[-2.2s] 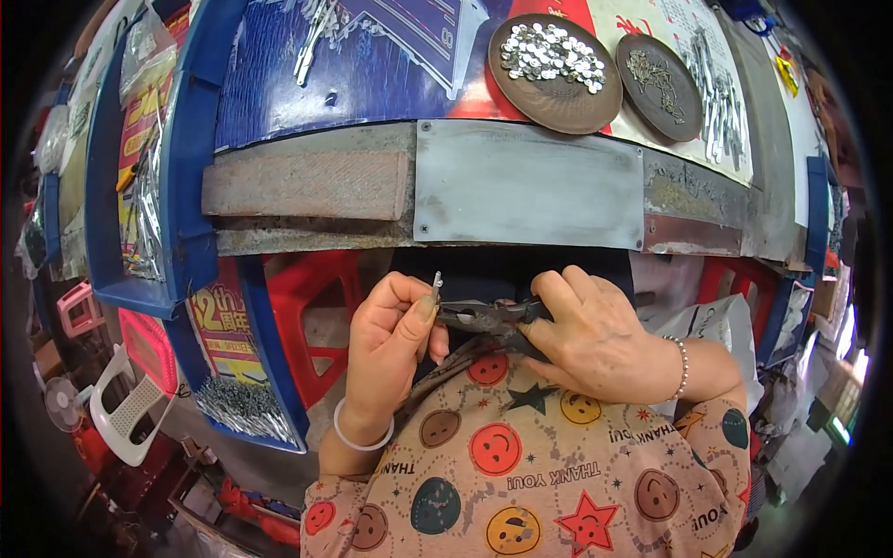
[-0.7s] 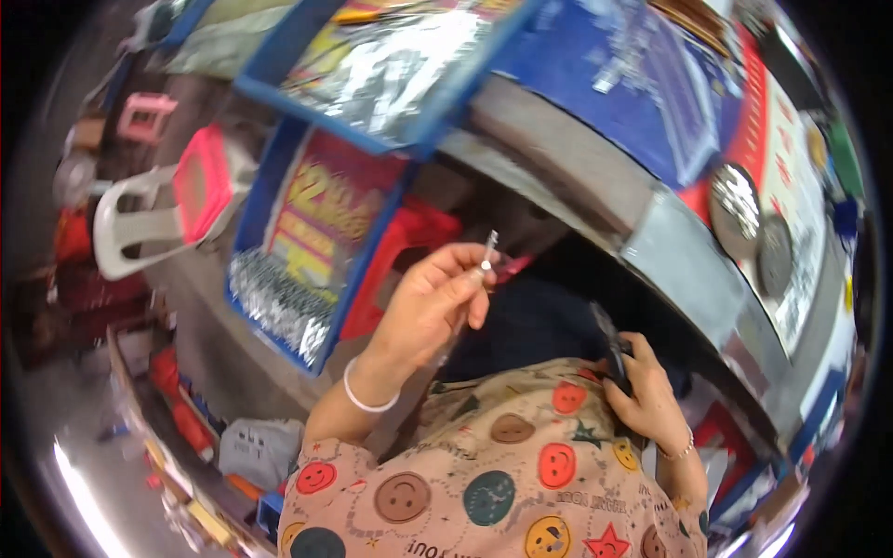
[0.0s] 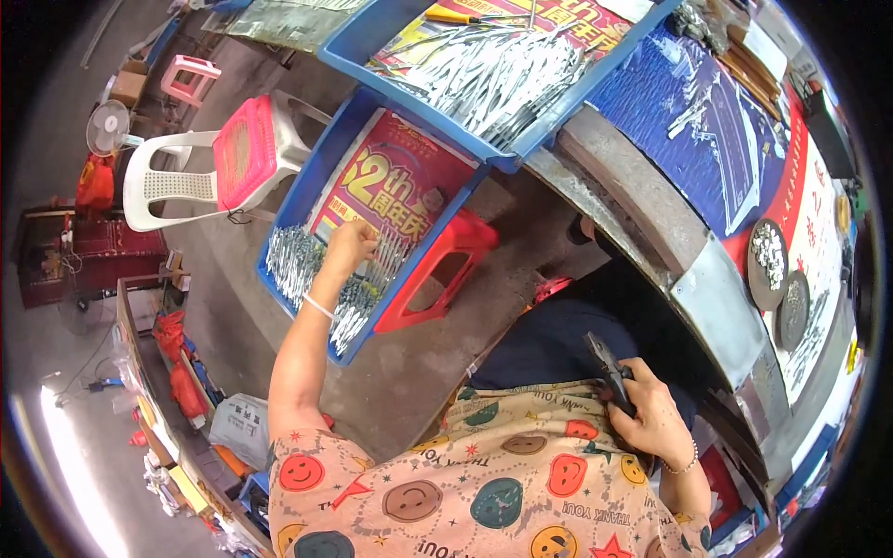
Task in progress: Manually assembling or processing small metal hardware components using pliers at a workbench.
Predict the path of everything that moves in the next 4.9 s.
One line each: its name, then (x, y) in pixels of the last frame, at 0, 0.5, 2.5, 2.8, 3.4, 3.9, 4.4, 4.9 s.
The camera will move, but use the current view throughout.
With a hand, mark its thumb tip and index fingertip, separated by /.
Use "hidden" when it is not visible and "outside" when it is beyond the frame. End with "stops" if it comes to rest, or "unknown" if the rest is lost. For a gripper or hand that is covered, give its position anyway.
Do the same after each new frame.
black-handled pliers: (610, 372) (601, 365) (650, 372) (640, 381) (629, 387) (624, 377) (635, 378) (643, 389)
right hand: (616, 408)/(620, 398) (603, 409)/(602, 397) (635, 421)/(631, 411) (623, 429)/(624, 417) (616, 432)/(615, 423) (613, 420)/(609, 399) (622, 425)/(615, 405) (631, 431)/(628, 419)

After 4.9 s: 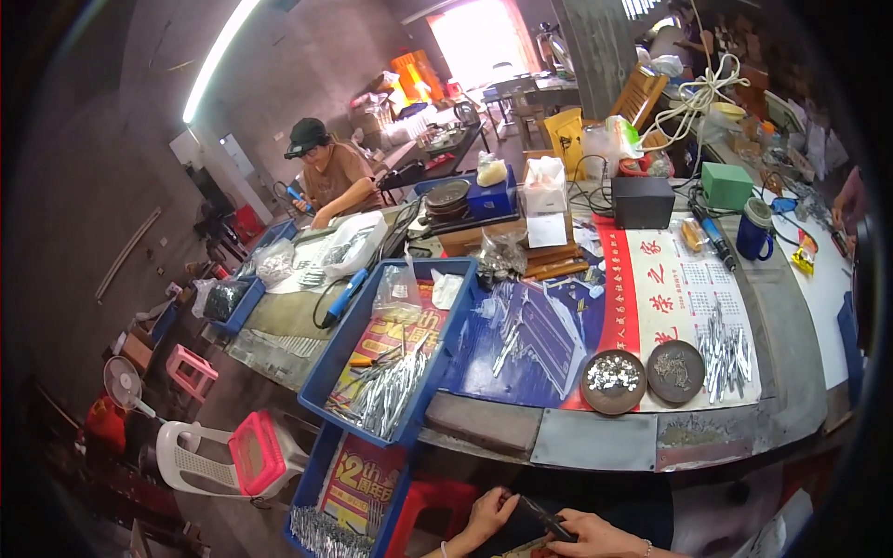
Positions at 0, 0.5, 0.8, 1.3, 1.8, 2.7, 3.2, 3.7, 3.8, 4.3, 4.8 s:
black-handled pliers: (548, 520) (533, 520) (524, 520) (532, 524) (535, 528) (550, 519) (564, 505) (583, 441) (573, 432) (563, 428) (576, 486)
slim silver metal clip: hidden hidden hidden hidden hidden (508, 360) (505, 381) (536, 421) (537, 422) (532, 427) (520, 447)
left hand: (519, 497)/(511, 497) (512, 521)/(502, 507) (509, 512)/(500, 501) (488, 509)/(485, 497) (470, 452)/(473, 446) (512, 341)/(501, 346) (503, 387)/(509, 378) (533, 424)/(532, 418) (534, 424)/(533, 418) (533, 427)/(528, 422) (512, 447)/(520, 449)
right hand: (553, 548)/(554, 543) (542, 550)/(541, 544) (536, 550)/(542, 544) (539, 554)/(549, 548) (545, 552)/(554, 542) (559, 543)/(563, 537) (566, 530)/(567, 521) (573, 471)/(585, 460) (571, 462)/(583, 450) (575, 453)/(582, 439) (583, 511)/(588, 489)

